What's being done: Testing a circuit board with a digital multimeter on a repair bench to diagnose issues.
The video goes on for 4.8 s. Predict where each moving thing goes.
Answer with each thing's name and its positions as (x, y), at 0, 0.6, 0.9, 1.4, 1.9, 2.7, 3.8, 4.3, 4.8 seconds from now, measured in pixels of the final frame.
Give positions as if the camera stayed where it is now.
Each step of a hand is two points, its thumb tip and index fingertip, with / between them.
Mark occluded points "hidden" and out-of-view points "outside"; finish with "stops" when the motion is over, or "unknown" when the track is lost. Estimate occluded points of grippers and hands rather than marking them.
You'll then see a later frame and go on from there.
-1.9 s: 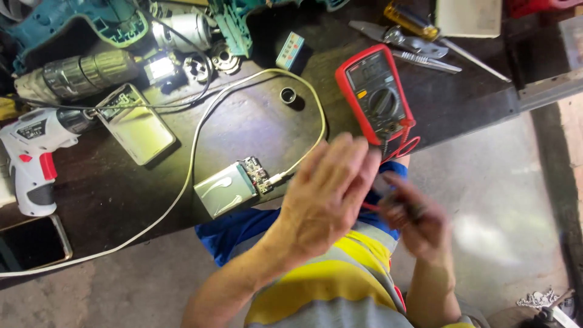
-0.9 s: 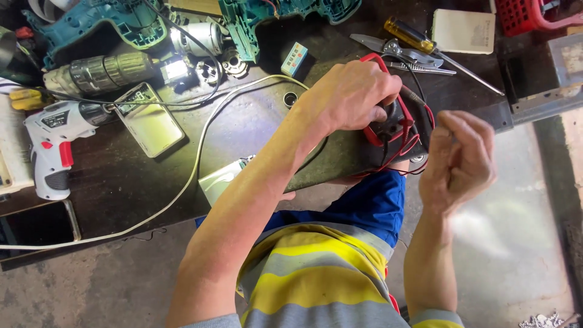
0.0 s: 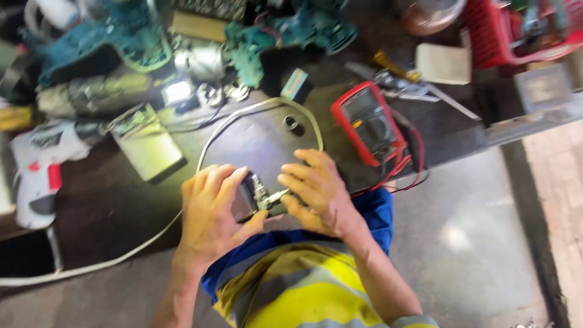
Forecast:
white USB cable: (246, 109) (233, 114) (251, 108) (245, 113) stops
metal tweezers: (408, 96) (408, 96) (408, 96) (408, 96) (408, 96) (410, 102) (537, 59) (508, 44) (497, 41)
right hand: (283, 194)/(280, 180) (282, 195)/(279, 188) (282, 194)/(280, 185) (465, 111)/(447, 116) (452, 71)/(445, 63) (414, 128)/(417, 101) (480, 67)/(582, 26) (493, 37)/(509, 32) (484, 31)/(491, 29)

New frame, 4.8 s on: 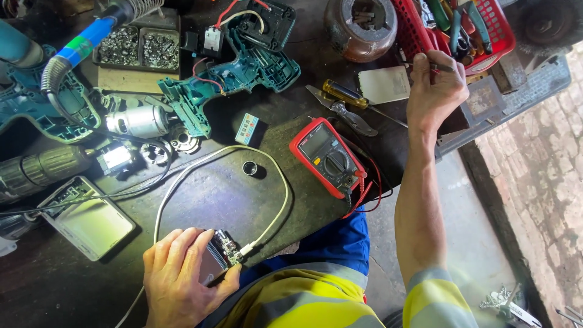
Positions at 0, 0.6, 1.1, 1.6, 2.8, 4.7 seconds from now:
battery pack with exposed circuit board: (218, 255) (216, 254) (215, 252) (214, 253) (194, 277) (194, 277)
metal tweezers: (435, 67) (427, 66) (427, 67) (431, 71) (359, 226) (382, 165)
small white stick: (403, 56) (403, 57) (403, 58) (400, 60) (331, 223) hidden
left hand: (236, 260)/(209, 234) (235, 261)/(209, 233) (235, 260)/(208, 233) (233, 260)/(208, 232) (238, 295)/(210, 276) (233, 287)/(197, 251)
right hand: (422, 54)/(428, 52) (416, 54)/(421, 54) (414, 57)/(422, 55) (417, 53)/(423, 59) (404, 223)/(389, 221) (279, 252)/(280, 246)

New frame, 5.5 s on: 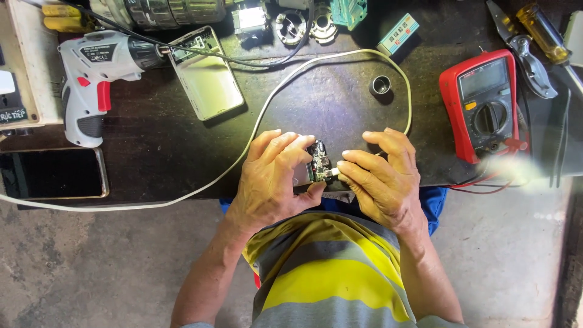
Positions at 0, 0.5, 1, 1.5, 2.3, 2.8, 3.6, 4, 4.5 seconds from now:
left hand: (332, 180)/(310, 154) (325, 174)/(305, 161) (322, 172)/(303, 164) (321, 173)/(303, 165) (330, 181)/(327, 169) (328, 180)/(325, 170) (325, 177)/(310, 173) (321, 176)/(310, 172) (331, 181)/(313, 139)

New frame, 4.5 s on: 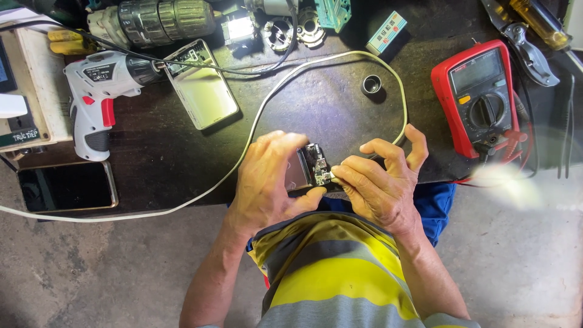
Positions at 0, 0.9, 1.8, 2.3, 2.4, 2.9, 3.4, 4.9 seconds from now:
right hand: (334, 167)/(335, 168) (337, 169)/(339, 165) (347, 168)/(345, 165) stops

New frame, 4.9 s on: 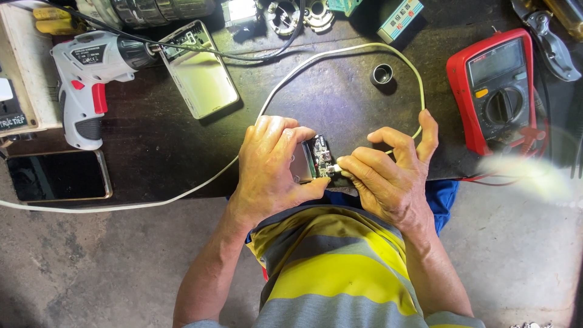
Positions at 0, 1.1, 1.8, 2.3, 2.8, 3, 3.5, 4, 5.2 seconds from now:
left hand: (325, 177)/(311, 137) (325, 179)/(311, 138) (326, 178)/(310, 139) (326, 177)/(310, 139) (329, 176)/(310, 139) (330, 177)/(310, 138) (330, 176)/(311, 139) (328, 176)/(311, 138) (332, 189)/(312, 144)
right hand: (350, 158)/(343, 156) (353, 159)/(343, 155) (357, 156)/(345, 156) (352, 156)/(345, 155) (352, 156)/(344, 155) (354, 156)/(344, 155) (357, 154)/(346, 155) (356, 154)/(345, 155) (366, 174)/(357, 163)

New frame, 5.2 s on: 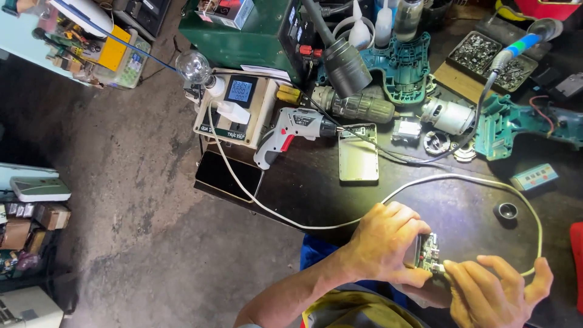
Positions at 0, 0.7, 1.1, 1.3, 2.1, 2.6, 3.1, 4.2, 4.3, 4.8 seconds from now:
battery pack with exposed circuit board: (422, 251) (409, 232) (412, 233) (414, 230) (395, 229) (375, 257) (371, 265) (350, 247) stops
white USB cable: (428, 179) (426, 168) (430, 169) (431, 166) (434, 149) (429, 152) (433, 146) (419, 137) (418, 136) (424, 137)
left hand: (429, 276)/(422, 233) (425, 245)/(407, 211) (429, 245)/(413, 211) (429, 240)/(413, 208) (424, 263)/(390, 214) (394, 255)/(387, 247) (397, 263)/(386, 255) (375, 253)/(371, 244) stops
right hand: (461, 280)/(452, 267) (476, 275)/(480, 280) (443, 247)/(444, 240) (441, 246)/(443, 243) (424, 254)/(431, 242) (410, 246)/(414, 235) (413, 242)/(413, 236) (396, 226)/(394, 227) (393, 226)/(393, 227) (394, 229)/(395, 232)

